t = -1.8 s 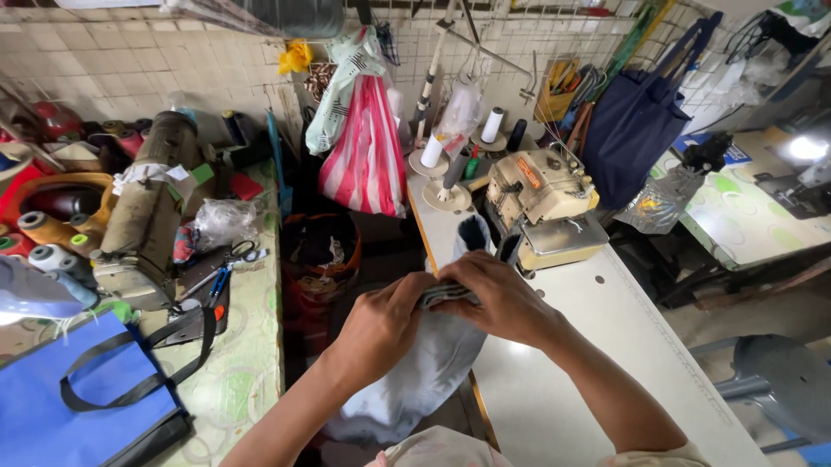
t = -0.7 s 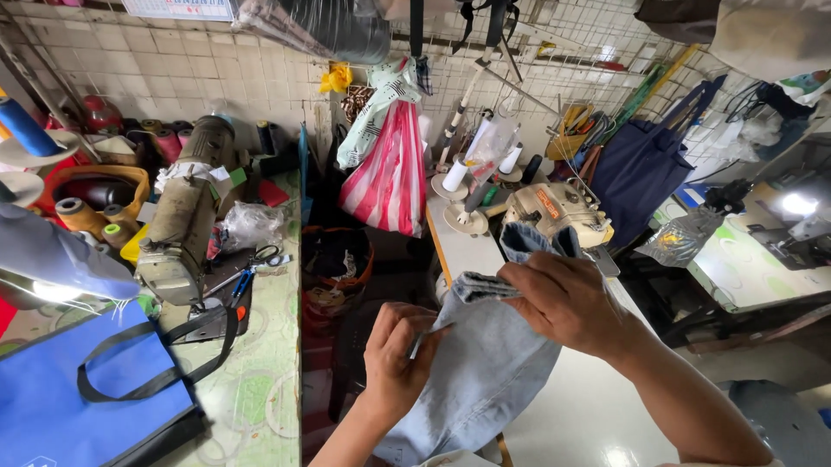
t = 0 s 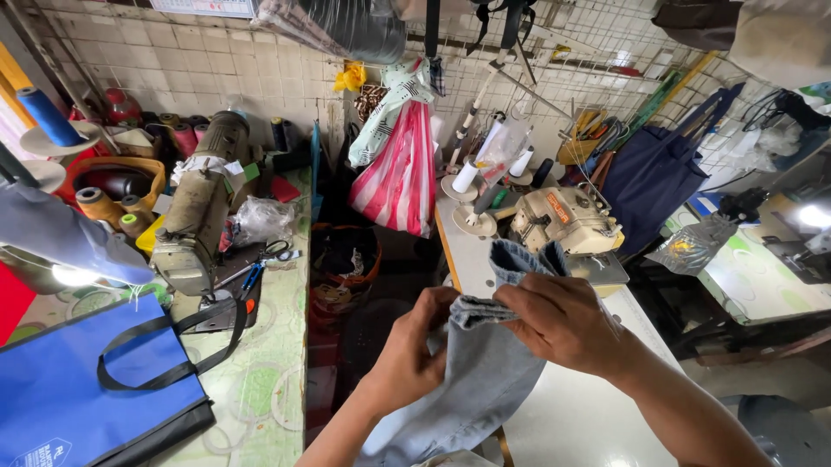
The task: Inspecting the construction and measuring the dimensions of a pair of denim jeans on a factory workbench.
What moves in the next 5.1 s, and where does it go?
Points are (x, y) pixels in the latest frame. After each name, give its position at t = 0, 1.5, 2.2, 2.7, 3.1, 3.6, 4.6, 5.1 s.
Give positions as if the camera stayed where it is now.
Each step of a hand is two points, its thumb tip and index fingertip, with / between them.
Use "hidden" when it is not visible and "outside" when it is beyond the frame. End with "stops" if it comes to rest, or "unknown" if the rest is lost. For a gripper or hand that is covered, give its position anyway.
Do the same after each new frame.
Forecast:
light blue denim jeans: (474, 376) (453, 368) (475, 336) (515, 301) (528, 277) (489, 265) (680, 408) outside
left hand: (452, 331)/(463, 305) (439, 347)/(437, 333) (426, 349)/(425, 337) (427, 351)/(423, 351) (403, 341)/(414, 330) (412, 325)/(408, 310) (463, 349)/(450, 334) outside/(790, 305)
right hand: (494, 318)/(500, 297) (473, 321)/(476, 306) (503, 271)/(514, 246) (576, 207)/(590, 187) (591, 115)/(629, 116) (504, 123)/(542, 123) outside unknown

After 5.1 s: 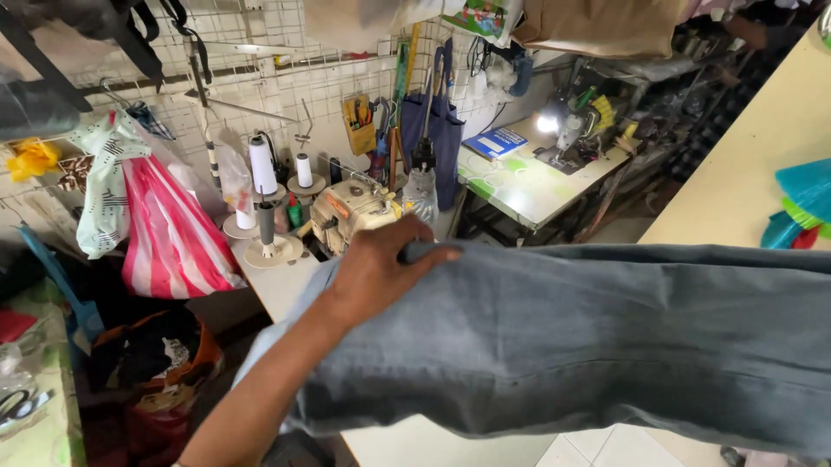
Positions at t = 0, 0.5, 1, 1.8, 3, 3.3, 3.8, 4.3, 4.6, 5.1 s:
light blue denim jeans: (506, 344) (525, 352) (431, 379) (402, 381) (405, 375) (411, 373) (424, 365) (430, 358) (441, 347) (452, 342)
left hand: (452, 253)/(420, 244) (345, 271)/(315, 273) (293, 326)/(266, 333) (291, 353)/(263, 366) (508, 387)/(493, 354) (511, 388)/(494, 352) (533, 419)/(523, 389) (470, 372)/(474, 361) (527, 334)/(525, 323) (536, 331)/(531, 323)

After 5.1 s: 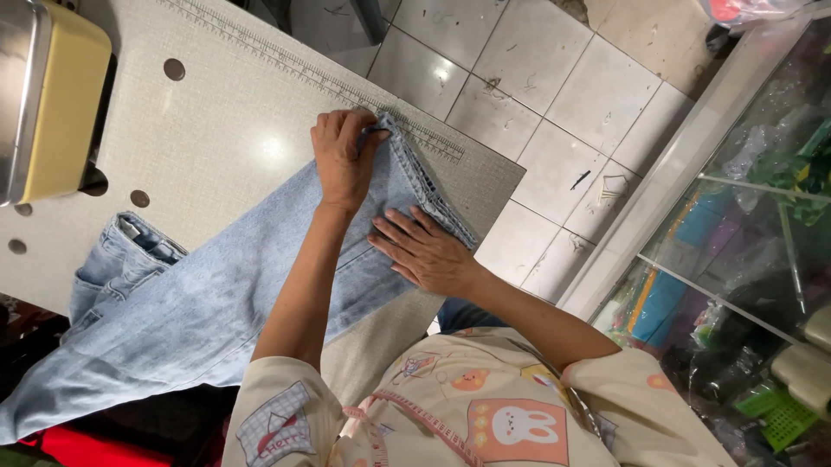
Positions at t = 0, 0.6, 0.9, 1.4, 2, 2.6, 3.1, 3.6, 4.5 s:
light blue denim jeans: (214, 301) (209, 308) (218, 309) (214, 315) (193, 327) (195, 330) (207, 319) stops
left hand: (388, 129)/(374, 119) (334, 173)/(321, 155) (264, 234)/(243, 220) (240, 245)/(213, 243) (328, 234)/(299, 212) (351, 240)/(310, 202) (402, 209)/(414, 193) (399, 199)/(407, 196) (408, 202)/(421, 192)
right hand: (385, 263)/(364, 236) (416, 194)/(415, 179) (408, 186)/(415, 173) (390, 180)/(396, 176) (298, 222)/(273, 199) (396, 169)/(381, 134) (430, 205)/(420, 190) (427, 206)/(420, 192) (423, 214)/(420, 198)

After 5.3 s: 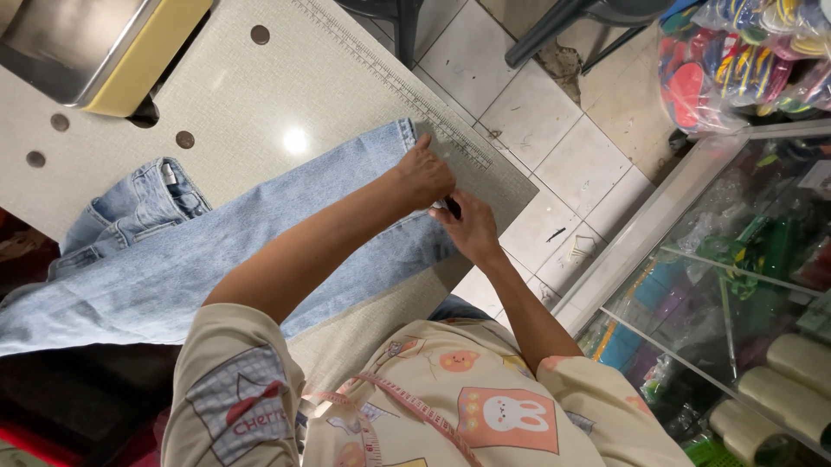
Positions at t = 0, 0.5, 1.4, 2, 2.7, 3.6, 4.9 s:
light blue denim jeans: (227, 257) (211, 259) (224, 265) (230, 265) (224, 267) (213, 272) (241, 264)
left hand: (429, 190)/(429, 194) (396, 156)/(397, 129) (411, 189)/(414, 174) (424, 205)/(417, 163) (402, 197)/(414, 167) (379, 175)/(381, 165) (426, 175)/(412, 125)
right hand: (430, 207)/(443, 199) (429, 211)/(442, 208) (429, 207)/(443, 200) (452, 237)/(461, 247) (411, 201)/(400, 188) (404, 211)/(392, 191) (431, 290)/(414, 265)

